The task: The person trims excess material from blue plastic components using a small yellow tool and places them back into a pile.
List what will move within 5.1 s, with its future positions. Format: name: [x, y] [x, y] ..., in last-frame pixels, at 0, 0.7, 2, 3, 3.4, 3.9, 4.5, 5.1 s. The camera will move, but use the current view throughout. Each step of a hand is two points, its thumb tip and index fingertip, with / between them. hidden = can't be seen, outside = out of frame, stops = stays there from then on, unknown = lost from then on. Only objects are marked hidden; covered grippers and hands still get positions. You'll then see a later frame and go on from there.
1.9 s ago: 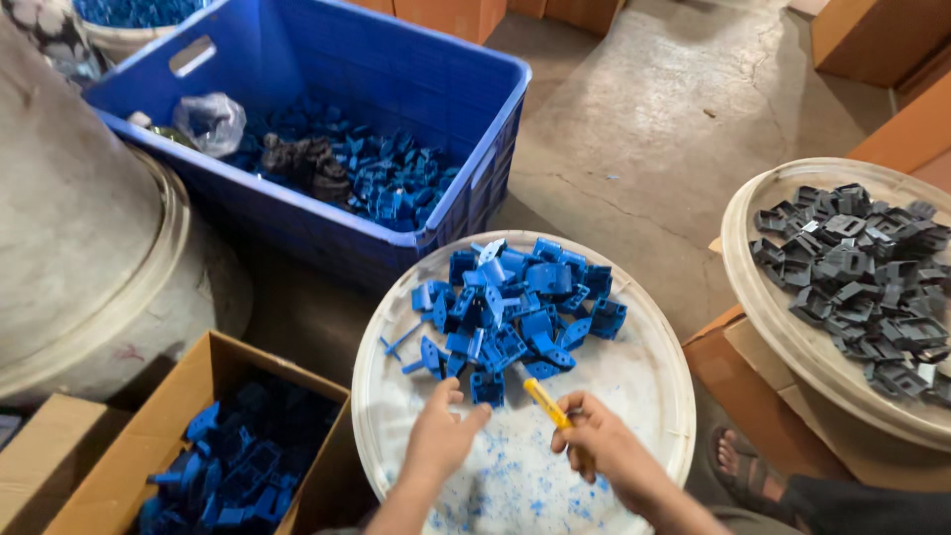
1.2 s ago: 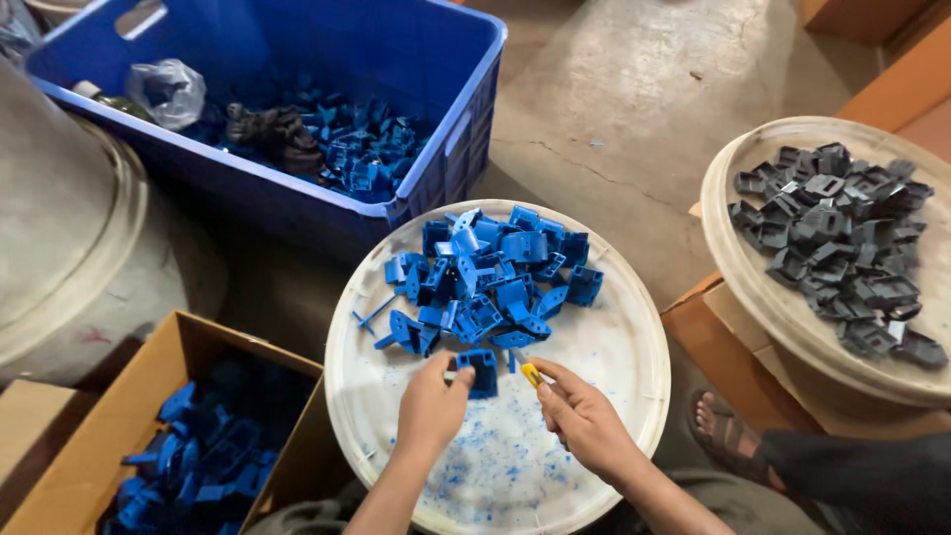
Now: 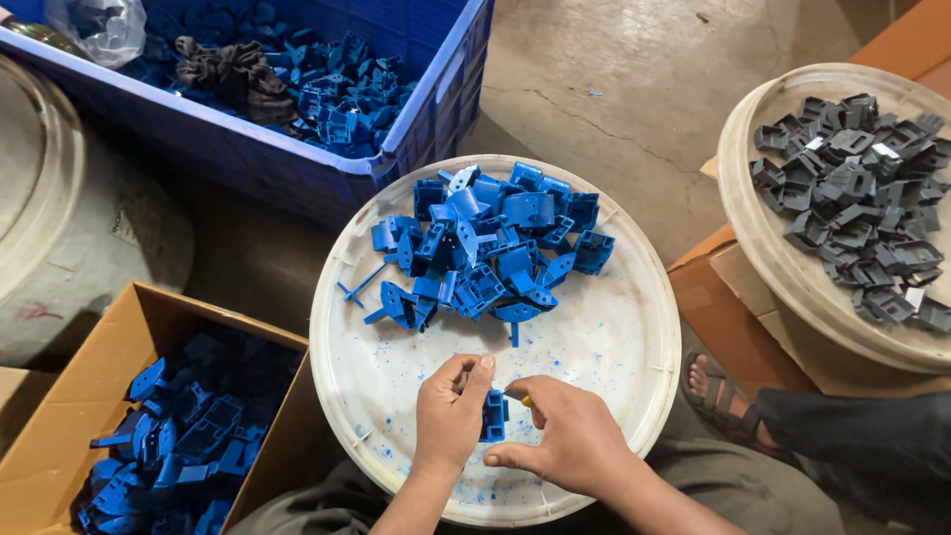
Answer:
left hand: [488, 362]/[495, 374] [497, 373]/[497, 374] [466, 361]/[494, 384] [476, 361]/[499, 386] [479, 361]/[500, 388] stops
right hand: [488, 464]/[512, 391] [493, 469]/[525, 414] [502, 430]/[526, 386] [496, 432]/[531, 405] [498, 432]/[528, 404] [496, 434]/[533, 404] [497, 436]/[535, 401] [497, 434]/[529, 410]

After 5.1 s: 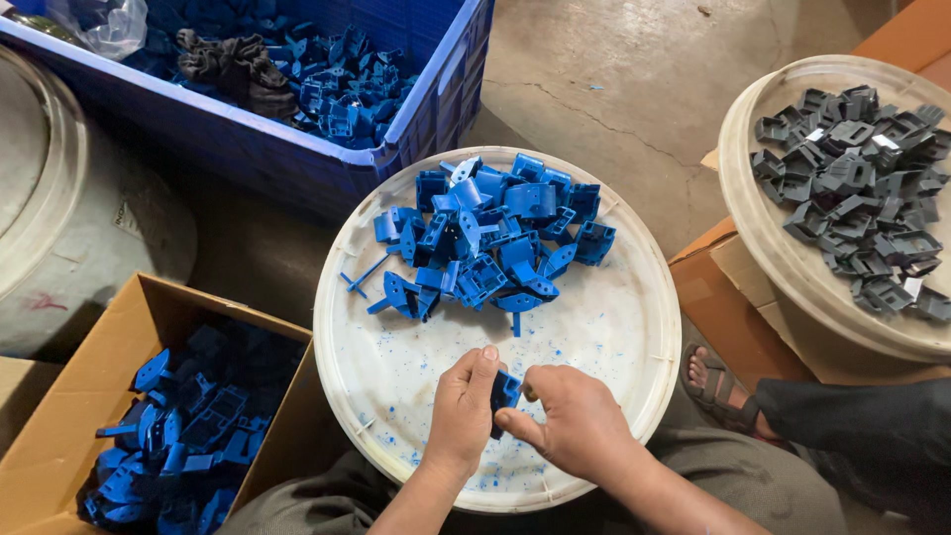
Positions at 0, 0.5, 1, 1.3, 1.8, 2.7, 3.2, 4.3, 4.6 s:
blue plastic component: [504, 398] [495, 391] [503, 397] [499, 392] [506, 390] [509, 389] [497, 388] [494, 372] [496, 385]
left hand: [486, 348]/[503, 382] [467, 349]/[483, 383] [481, 353]/[493, 385] [478, 348]/[484, 385] [483, 353]/[495, 382] [489, 354]/[497, 388] [474, 349]/[488, 376] stops

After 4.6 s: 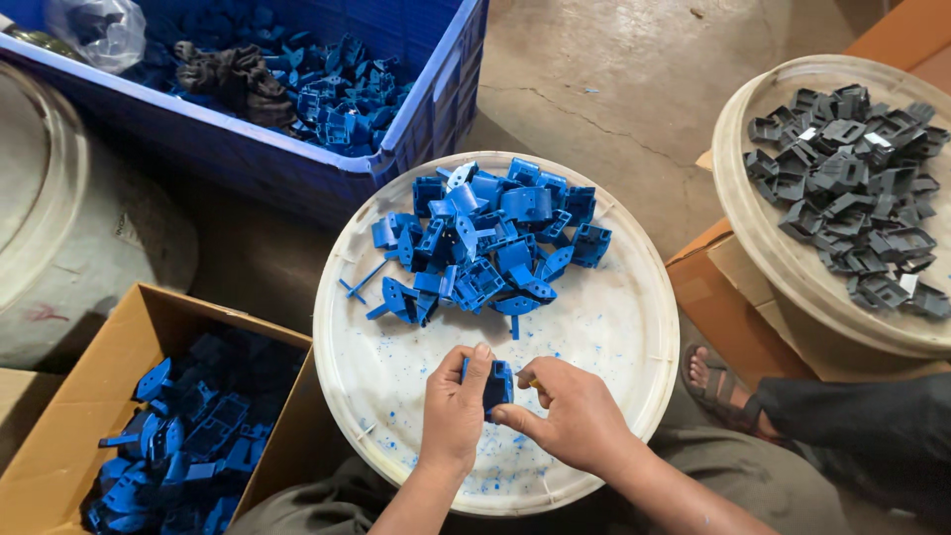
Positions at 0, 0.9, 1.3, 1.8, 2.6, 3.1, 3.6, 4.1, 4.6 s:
yellow trimming knife: [526, 380] [521, 388] [524, 402] [524, 398] [525, 398] [531, 404] [534, 415] [529, 393] [527, 395]
left hand: [482, 350]/[490, 372] [491, 354]/[497, 378] [491, 354]/[495, 379] [492, 353]/[496, 378] [490, 351]/[492, 379] [484, 350]/[490, 375] [473, 351]/[482, 371] [451, 356]/[460, 356] [452, 358]/[464, 359]
right hand: [497, 418]/[525, 386] [490, 460]/[524, 390] [487, 449]/[524, 410] [491, 444]/[532, 406] [489, 443]/[531, 406] [489, 442]/[531, 413] [488, 437]/[537, 424] [493, 418]/[528, 407] [494, 410]/[528, 408]

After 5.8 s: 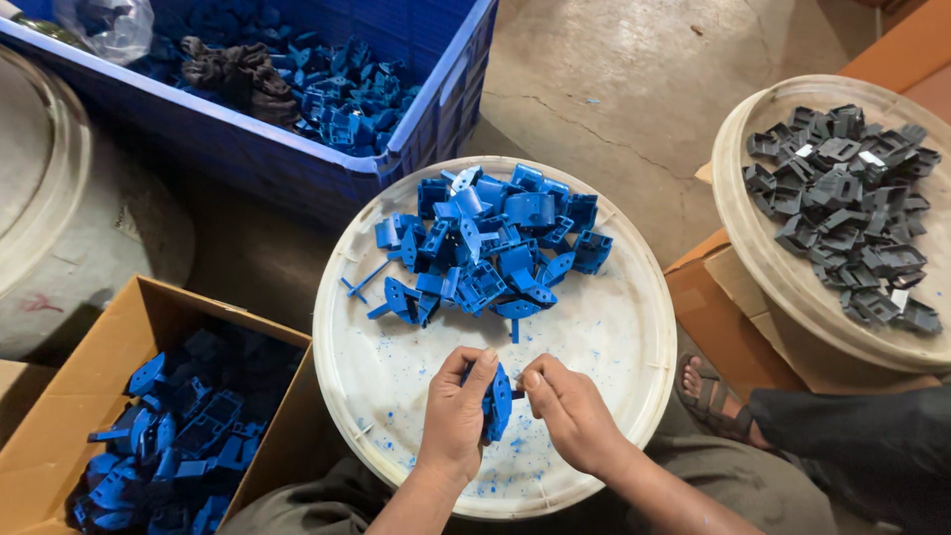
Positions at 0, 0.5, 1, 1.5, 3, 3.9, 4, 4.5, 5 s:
yellow trimming knife: [520, 394] [520, 395] [517, 387] [511, 389] [523, 396] [534, 396] [535, 397] [573, 389] [524, 405]
blue plastic component: [496, 403] [500, 408] [498, 411] [490, 397] [489, 390] [481, 386] [484, 387] [492, 394] [491, 397]
left hand: [486, 354]/[493, 371] [498, 358]/[498, 377] [503, 362]/[499, 382] [484, 349]/[486, 369] [482, 349]/[474, 365] [482, 345]/[468, 364] [485, 346]/[471, 365] [504, 358]/[486, 375] [493, 355]/[481, 370]
right hand: [533, 377]/[526, 391] [521, 378]/[527, 391] [519, 384]/[530, 391] [516, 408]/[520, 430] [496, 423]/[523, 397] [494, 429]/[519, 396] [493, 431]/[517, 395] [502, 442]/[537, 422] [492, 440]/[524, 408]

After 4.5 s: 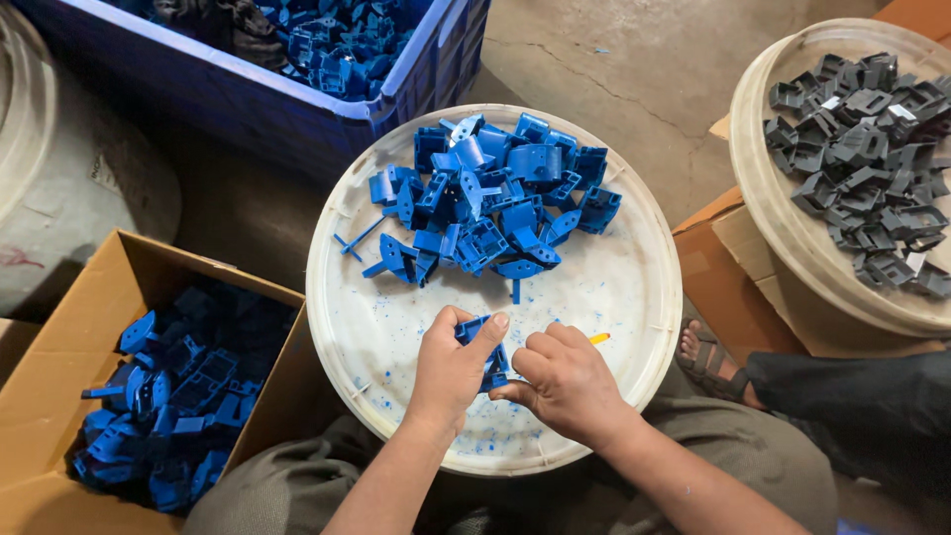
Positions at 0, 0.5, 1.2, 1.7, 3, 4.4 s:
yellow trimming knife: [572, 349] [522, 364] [525, 358] [519, 369] [515, 371] [517, 379]
blue plastic component: [489, 354] [487, 356] [494, 354] [492, 376] stops
left hand: [502, 317]/[483, 334] [490, 314]/[477, 329] [485, 318]/[489, 310] [487, 334]/[490, 327] stops
right hand: [498, 401]/[535, 382] [488, 399]/[521, 368] [500, 372]/[511, 366] [488, 422]/[517, 370] [485, 421]/[521, 377] [482, 414]/[536, 392]

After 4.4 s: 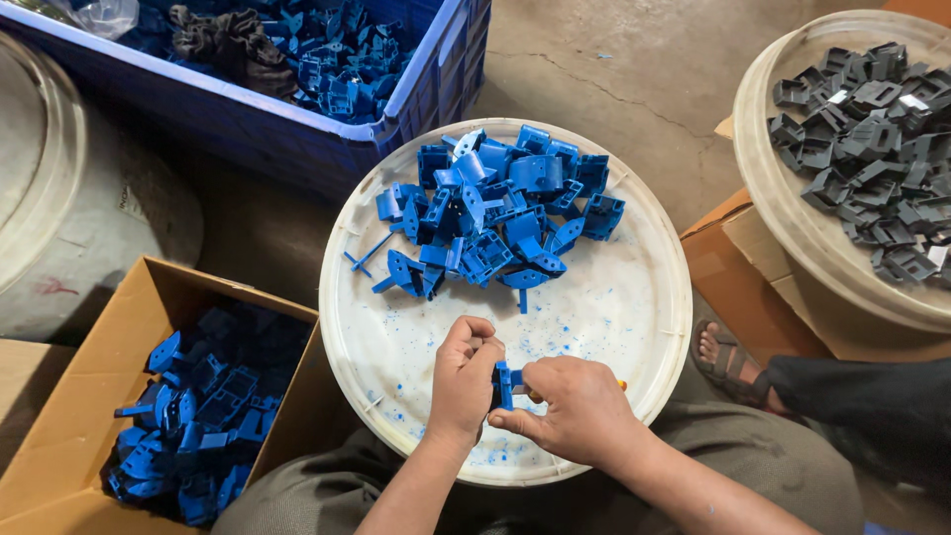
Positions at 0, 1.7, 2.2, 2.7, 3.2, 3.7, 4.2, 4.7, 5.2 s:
yellow trimming knife: [528, 389] hidden [545, 355] [533, 355] [531, 363] [535, 357] [532, 367] [529, 374] [529, 378]
blue plastic component: [504, 385] [498, 352] [507, 368] [499, 376] [502, 383] [505, 376] stops
left hand: [496, 346]/[496, 336] [493, 332]/[486, 325] [484, 327]/[506, 352] [474, 331]/[490, 348] [480, 336]/[497, 356] [482, 333]/[498, 359] [488, 332]/[506, 356] [491, 330]/[506, 360] [492, 331]/[499, 368]

